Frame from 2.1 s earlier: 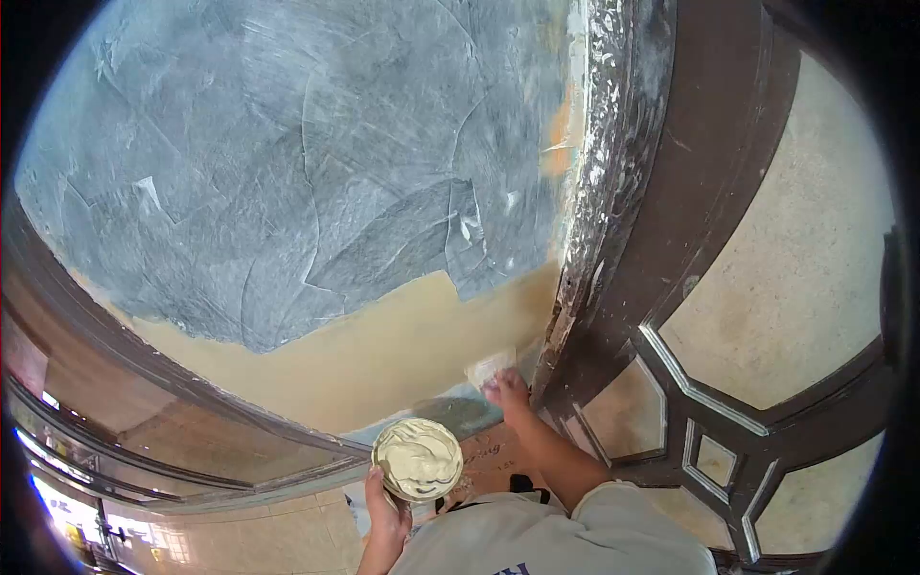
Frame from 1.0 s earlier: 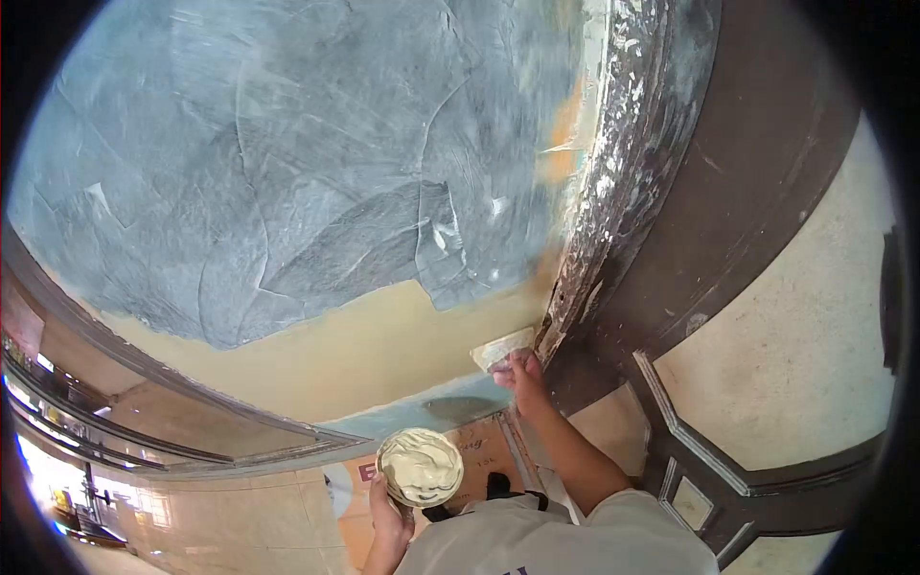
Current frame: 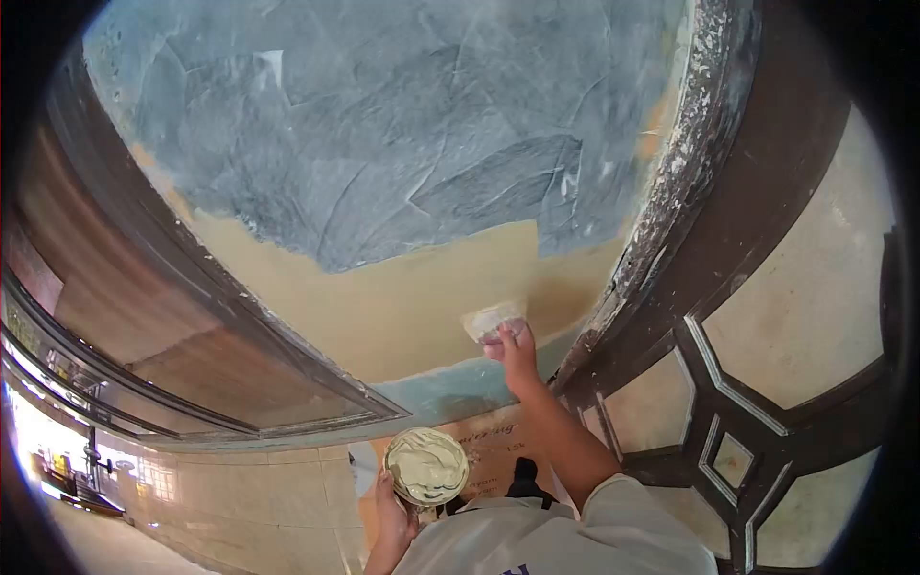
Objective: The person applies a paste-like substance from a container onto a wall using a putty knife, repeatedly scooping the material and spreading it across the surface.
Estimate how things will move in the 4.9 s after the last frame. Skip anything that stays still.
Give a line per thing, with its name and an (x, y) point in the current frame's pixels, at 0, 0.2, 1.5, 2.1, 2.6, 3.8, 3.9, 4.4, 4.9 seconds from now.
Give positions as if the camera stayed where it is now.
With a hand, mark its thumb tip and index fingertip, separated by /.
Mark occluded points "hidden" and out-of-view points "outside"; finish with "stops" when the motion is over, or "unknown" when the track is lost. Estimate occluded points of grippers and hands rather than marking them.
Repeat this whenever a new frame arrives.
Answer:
round tub of cream paste: (425, 467) (401, 479) (337, 491) (330, 492) (336, 490) (360, 468) (359, 458) (373, 422) (391, 409)
wide putty knife: (496, 323) (492, 378) (338, 346) (278, 330) (169, 314) (418, 377) (423, 381) (411, 387) (413, 367)
left hand: (386, 473)/(398, 460) (363, 483)/(375, 468) (304, 495)/(317, 481) (300, 495)/(310, 480) (307, 499)/(309, 479) (312, 471)/(332, 449) (313, 465)/(332, 441) (342, 450)/(343, 416) (377, 447)/(366, 418)
right hand: (503, 329)/(501, 330) (496, 382)/(495, 385) (342, 359)/(350, 357) (302, 325)/(296, 320) (179, 314)/(180, 297) (435, 375)/(439, 366) (439, 381)/(445, 367) (440, 416)/(419, 395) (419, 408)/(400, 391)

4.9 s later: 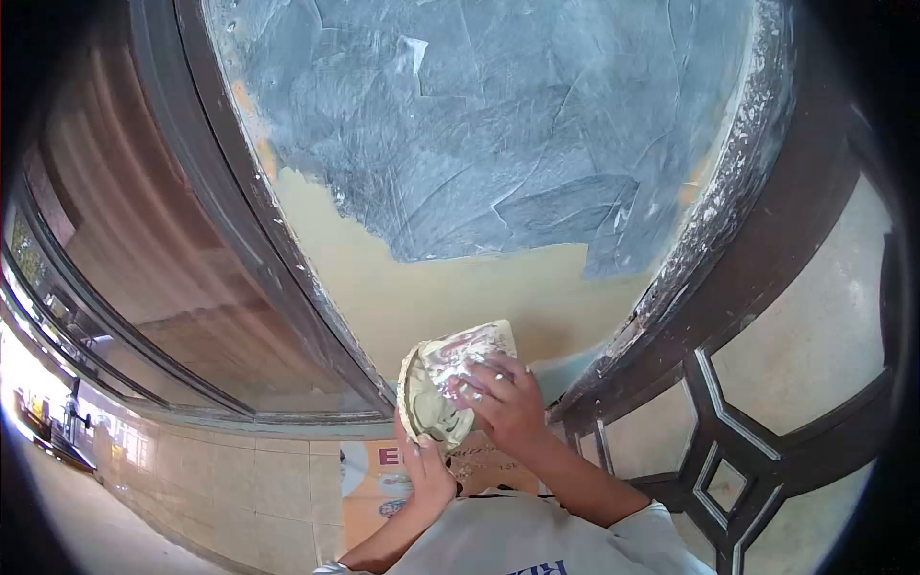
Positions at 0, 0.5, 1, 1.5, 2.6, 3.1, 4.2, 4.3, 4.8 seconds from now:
round tub of cream paste: (434, 398) (468, 416) (477, 415) (489, 417) (504, 419) (505, 419) (496, 420) stops
wide putty knife: (471, 358) (494, 362) (568, 346) (557, 308) (562, 318) (574, 321) (580, 300) (576, 319) (582, 332)
left hand: (419, 433)/(405, 406) (435, 422)/(434, 401) (443, 419)/(447, 404) (458, 423)/(459, 409) (474, 423)/(474, 410) (476, 422)/(478, 411) (463, 422)/(468, 409) stops
right hand: (470, 398)/(458, 379) (523, 380)/(519, 360) (581, 355)/(581, 349) (569, 314)/(563, 314) (573, 323)/(566, 326) (585, 326)/(576, 328) (589, 307)/(583, 310) (586, 323)/(579, 325) (592, 335)/(586, 335)

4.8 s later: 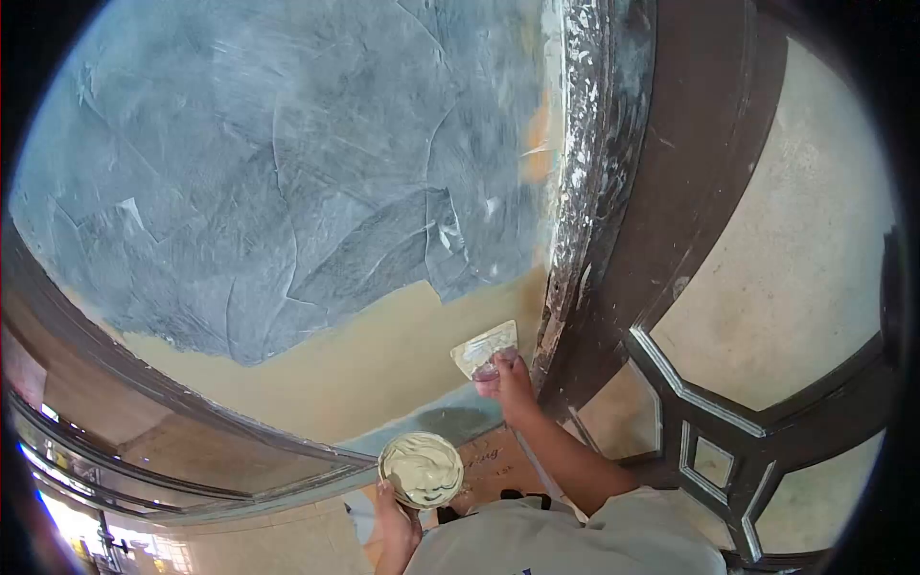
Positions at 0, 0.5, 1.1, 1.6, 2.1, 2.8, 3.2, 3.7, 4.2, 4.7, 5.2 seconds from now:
round tub of cream paste: (421, 470) (429, 470) (434, 468) (436, 469) (436, 471) (429, 478) (427, 481) (410, 483) (410, 480) (406, 480) (401, 482)
wide putty knife: (486, 352) (499, 340) (504, 303) (512, 303) (514, 311) (512, 335) (513, 362) (471, 365) (448, 341) (447, 340) (428, 360)
left hand: (384, 481)/(391, 464) (395, 481)/(399, 464) (401, 481)/(404, 464) (400, 481)/(405, 464) (399, 484)/(404, 468) (394, 490)/(399, 474) (392, 493)/(397, 476) (375, 495)/(380, 478) (373, 489)/(380, 474) (373, 492)/(375, 475) (366, 492)/(374, 476)
right hand: (497, 353)/(493, 354) (509, 341)/(505, 346) (520, 309)/(514, 311) (523, 305)/(517, 311) (524, 313)/(520, 318) (523, 340)/(519, 341) (519, 366)/(516, 368) (480, 366)/(478, 367) (458, 350)/(457, 348) (456, 348)/(454, 347) (439, 369)/(441, 365)

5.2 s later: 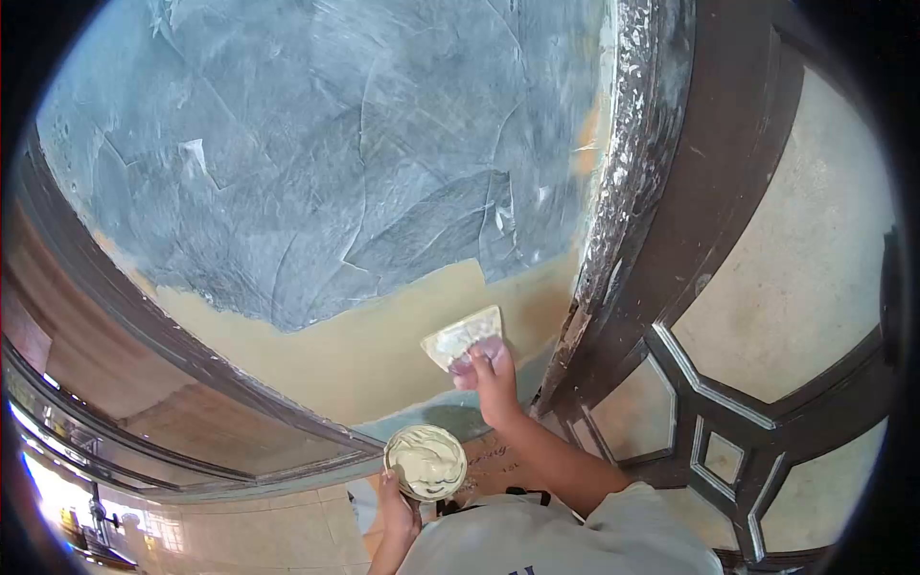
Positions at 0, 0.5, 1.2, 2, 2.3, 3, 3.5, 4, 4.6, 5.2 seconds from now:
round tub of cream paste: (425, 463) (408, 467) (410, 464) (395, 466) (393, 468) (377, 470) (370, 471) (367, 470) (344, 477) (355, 474)
wide putty knife: (464, 341) (439, 299) (464, 356) (415, 328) (453, 393) (395, 321) (421, 359) (401, 374) (377, 381) (441, 403)
left hand: (389, 471)/(397, 457) (375, 475)/(382, 460) (375, 471)/(382, 456) (363, 475)/(369, 462) (357, 477)/(365, 462) (343, 476)/(352, 462) (337, 476)/(346, 461) (334, 477)/(343, 462) (314, 482)/(323, 468) (323, 479)/(332, 464)
right hand: (475, 350)/(476, 347) (451, 310)/(451, 305) (472, 363)/(474, 364) (425, 339)/(427, 334) (459, 404)/(465, 401) (406, 333)/(410, 328) (427, 366)/(433, 361) (408, 386)/(413, 379) (381, 387)/(387, 384) (447, 408)/(452, 407)

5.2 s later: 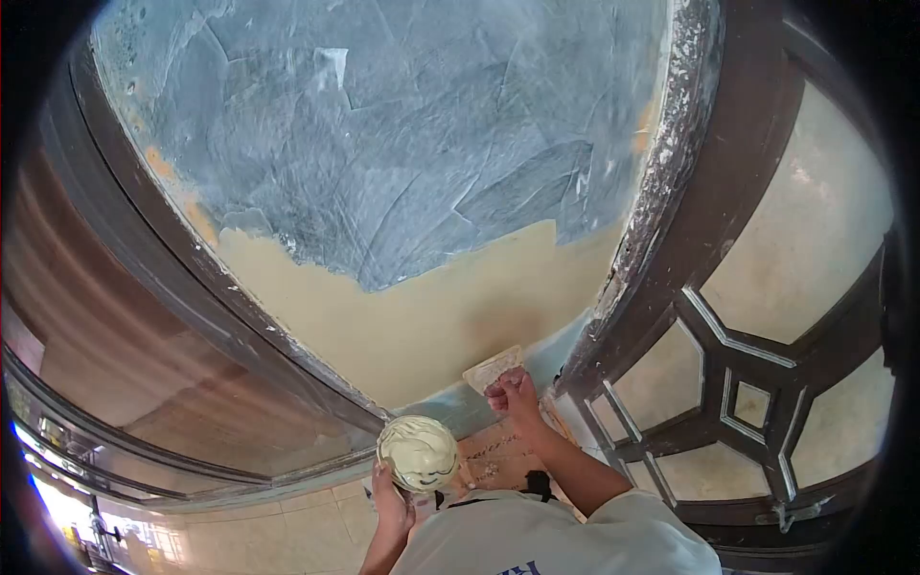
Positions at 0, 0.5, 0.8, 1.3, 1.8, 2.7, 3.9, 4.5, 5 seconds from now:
round tub of cream paste: (417, 454) (439, 450) (448, 451) (470, 448) (490, 440) (514, 432) (521, 411) (534, 395) (543, 402)
wide putty knife: (496, 374) (534, 310) (538, 281) (544, 354) (589, 265) (573, 316) (578, 352) (562, 381) (554, 362)
left hand: (383, 464)/(389, 448) (404, 461)/(412, 444) (414, 461)/(421, 444) (437, 460)/(441, 444) (459, 452)/(460, 438) (485, 446)/(485, 434) (491, 429)/(488, 415) (511, 416)/(497, 395) (509, 414)/(502, 397)
right hand: (502, 377)/(506, 377) (542, 317)/(544, 316) (549, 288)/(547, 287) (549, 358)/(546, 360) (599, 269)/(593, 271) (584, 316)/(581, 319) (587, 351)/(580, 348) (566, 369)/(548, 367) (561, 356)/(550, 357)

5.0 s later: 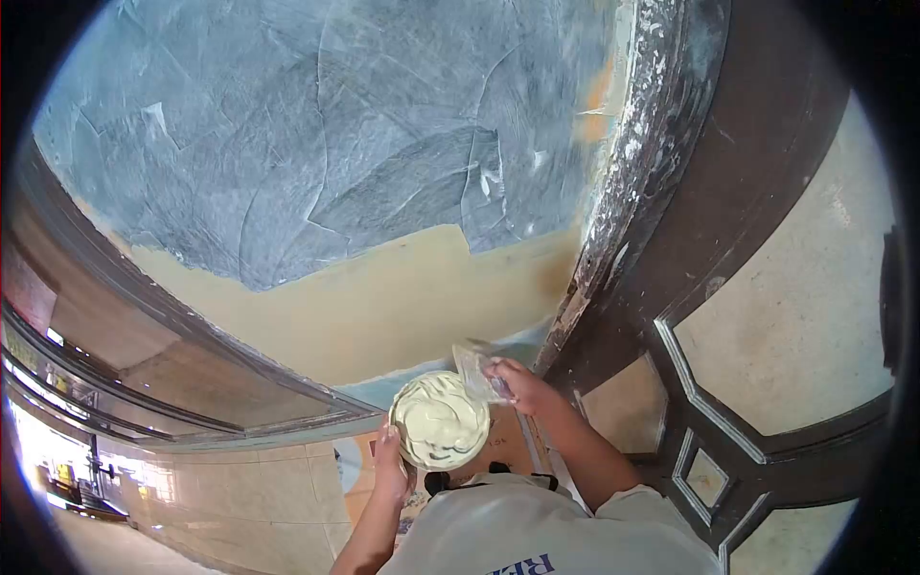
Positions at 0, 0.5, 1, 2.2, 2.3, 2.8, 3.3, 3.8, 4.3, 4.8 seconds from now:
round tub of cream paste: (438, 421) (420, 413) (408, 393) (419, 415) (421, 418) (383, 418) (353, 411) (345, 402) (348, 404) (385, 395)
wide putty knife: (480, 375) (506, 337) (475, 343) (480, 360) (479, 362) (445, 356) (385, 363) (405, 360) (470, 353) (541, 278)
left hand: (392, 427)/(400, 405) (373, 424)/(385, 402) (366, 418)/(366, 394) (374, 434)/(377, 408) (373, 435)/(379, 413) (339, 435)/(348, 409) (314, 428)/(322, 400) (295, 408)/(316, 388) (300, 402)/(323, 389) (332, 399)/(353, 382)
right hand: (488, 371)/(478, 368) (529, 346)/(528, 337) (495, 383)/(486, 373) (505, 372)/(502, 358) (502, 373)/(500, 358) (464, 398)/(454, 385) (400, 399)/(389, 385) (429, 363)/(431, 354) (494, 352)/(481, 358) (567, 274)/(549, 283)

